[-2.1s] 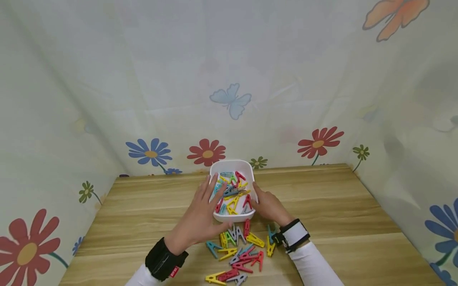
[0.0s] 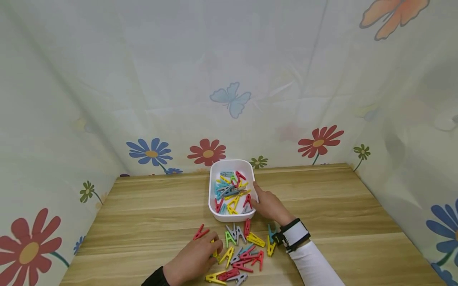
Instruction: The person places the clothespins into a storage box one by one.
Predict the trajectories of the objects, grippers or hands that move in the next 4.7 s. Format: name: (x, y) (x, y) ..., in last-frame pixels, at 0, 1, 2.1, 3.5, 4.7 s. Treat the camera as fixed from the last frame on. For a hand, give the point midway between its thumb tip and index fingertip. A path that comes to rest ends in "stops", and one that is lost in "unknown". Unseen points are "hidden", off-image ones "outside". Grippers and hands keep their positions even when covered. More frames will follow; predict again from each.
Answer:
yellow clothespin: (216, 255) hidden (227, 185) hidden hidden
left hand: (222, 255) (224, 241) (229, 187) (230, 195) (221, 271)

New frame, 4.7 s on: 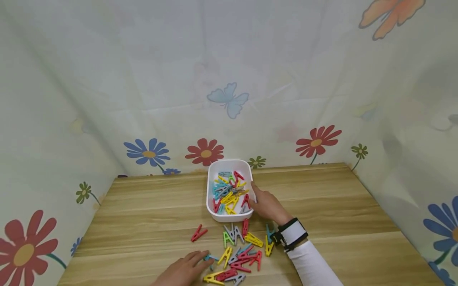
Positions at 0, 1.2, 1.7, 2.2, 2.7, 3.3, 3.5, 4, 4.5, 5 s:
blue clothespin: (210, 258) (204, 256) (204, 211) (219, 184) (227, 181) hidden hidden hidden hidden hidden
left hand: (219, 272) (213, 255) (213, 214) (227, 187) (233, 182) (238, 186) (241, 191) (241, 221) (237, 256) (230, 273)

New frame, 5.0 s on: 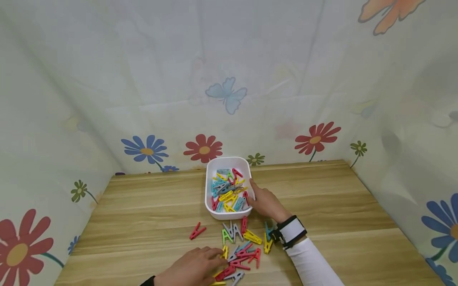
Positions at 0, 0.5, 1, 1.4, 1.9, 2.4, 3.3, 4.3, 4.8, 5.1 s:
yellow clothespin: (218, 280) (213, 281) (215, 275) (214, 232) (222, 195) (224, 185) hidden hidden hidden hidden
left hand: (228, 270) (228, 281) (224, 273) (222, 231) (230, 195) (230, 180) (239, 205) (241, 266) (237, 265) (236, 265)

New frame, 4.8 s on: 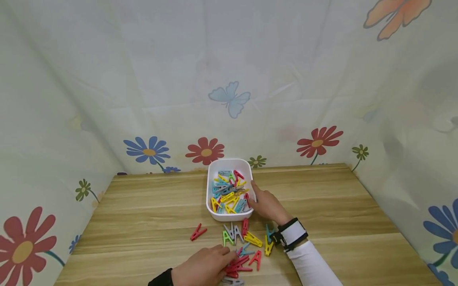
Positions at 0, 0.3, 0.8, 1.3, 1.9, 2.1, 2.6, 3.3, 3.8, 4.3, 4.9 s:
red clothespin: (231, 270) (230, 269) (232, 263) (233, 261) (236, 228) (242, 214) (235, 191) (228, 197) stops
left hand: (237, 266) (236, 267) (234, 266) (235, 261) (242, 227) (245, 213) (238, 192) (227, 188) (206, 187) (205, 203) (211, 212)

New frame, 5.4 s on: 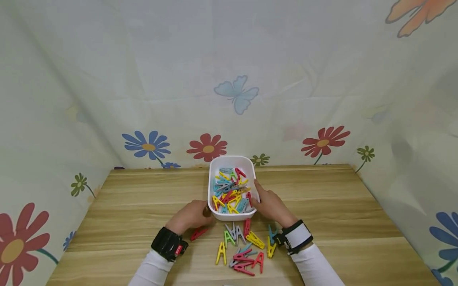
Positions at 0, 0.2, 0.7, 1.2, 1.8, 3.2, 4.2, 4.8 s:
red clothespin: (199, 233) (199, 234) (195, 237) (193, 197) (222, 199) hidden hidden hidden
left hand: (218, 213) (218, 216) (212, 223) (208, 196) (227, 199) (253, 266) (240, 250) (235, 253)

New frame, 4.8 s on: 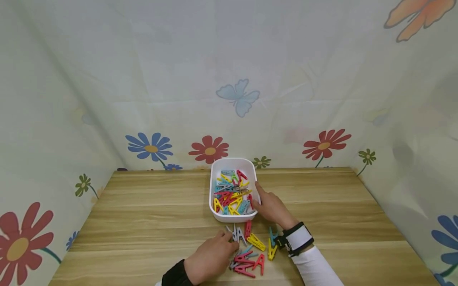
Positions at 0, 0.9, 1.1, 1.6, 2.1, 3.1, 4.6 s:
yellow clothespin: hidden hidden hidden (231, 206) (227, 208) (222, 208) (222, 208)
left hand: (236, 254) (237, 255) (237, 248) (237, 205) (239, 199) (257, 248) (255, 257)

